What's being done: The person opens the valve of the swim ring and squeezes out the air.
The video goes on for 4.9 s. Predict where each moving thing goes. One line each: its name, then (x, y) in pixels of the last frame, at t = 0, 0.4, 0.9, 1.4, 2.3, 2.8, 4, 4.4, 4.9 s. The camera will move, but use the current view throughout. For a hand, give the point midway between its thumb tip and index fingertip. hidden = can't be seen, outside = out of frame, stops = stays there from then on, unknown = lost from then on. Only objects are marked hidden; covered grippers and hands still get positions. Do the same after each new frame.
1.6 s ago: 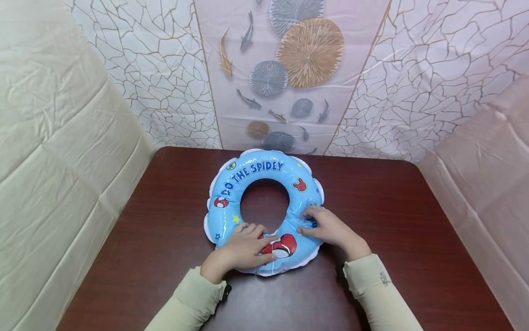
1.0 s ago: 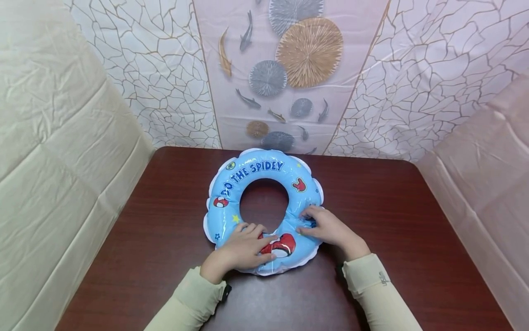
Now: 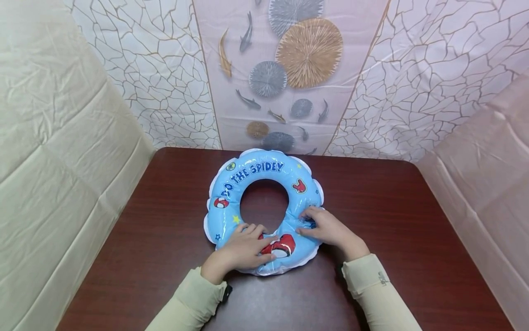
left hand: (283, 246) (282, 246) (282, 246) (282, 246) (282, 247) (281, 247) (281, 245) (293, 253) (293, 255)

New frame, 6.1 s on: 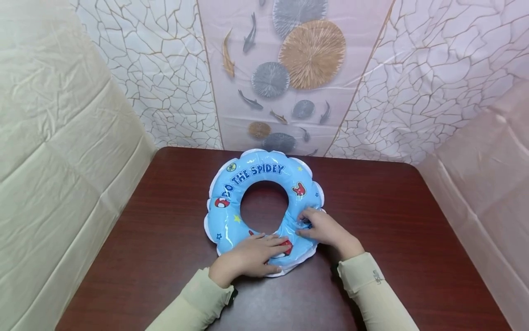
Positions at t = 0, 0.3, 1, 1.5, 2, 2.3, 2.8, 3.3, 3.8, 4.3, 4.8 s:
left hand: (292, 256) (285, 256) (280, 246) (277, 234) (239, 205) (249, 211) (254, 217) stops

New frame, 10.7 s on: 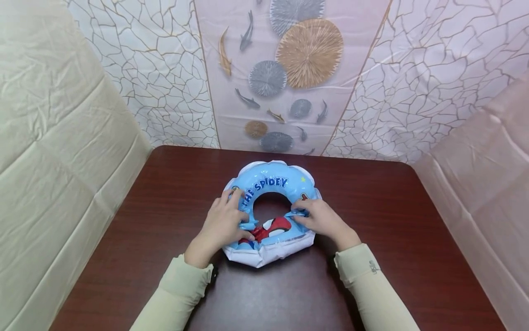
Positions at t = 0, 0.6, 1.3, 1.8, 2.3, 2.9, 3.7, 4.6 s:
left hand: (258, 230) (257, 212) (259, 217) stops

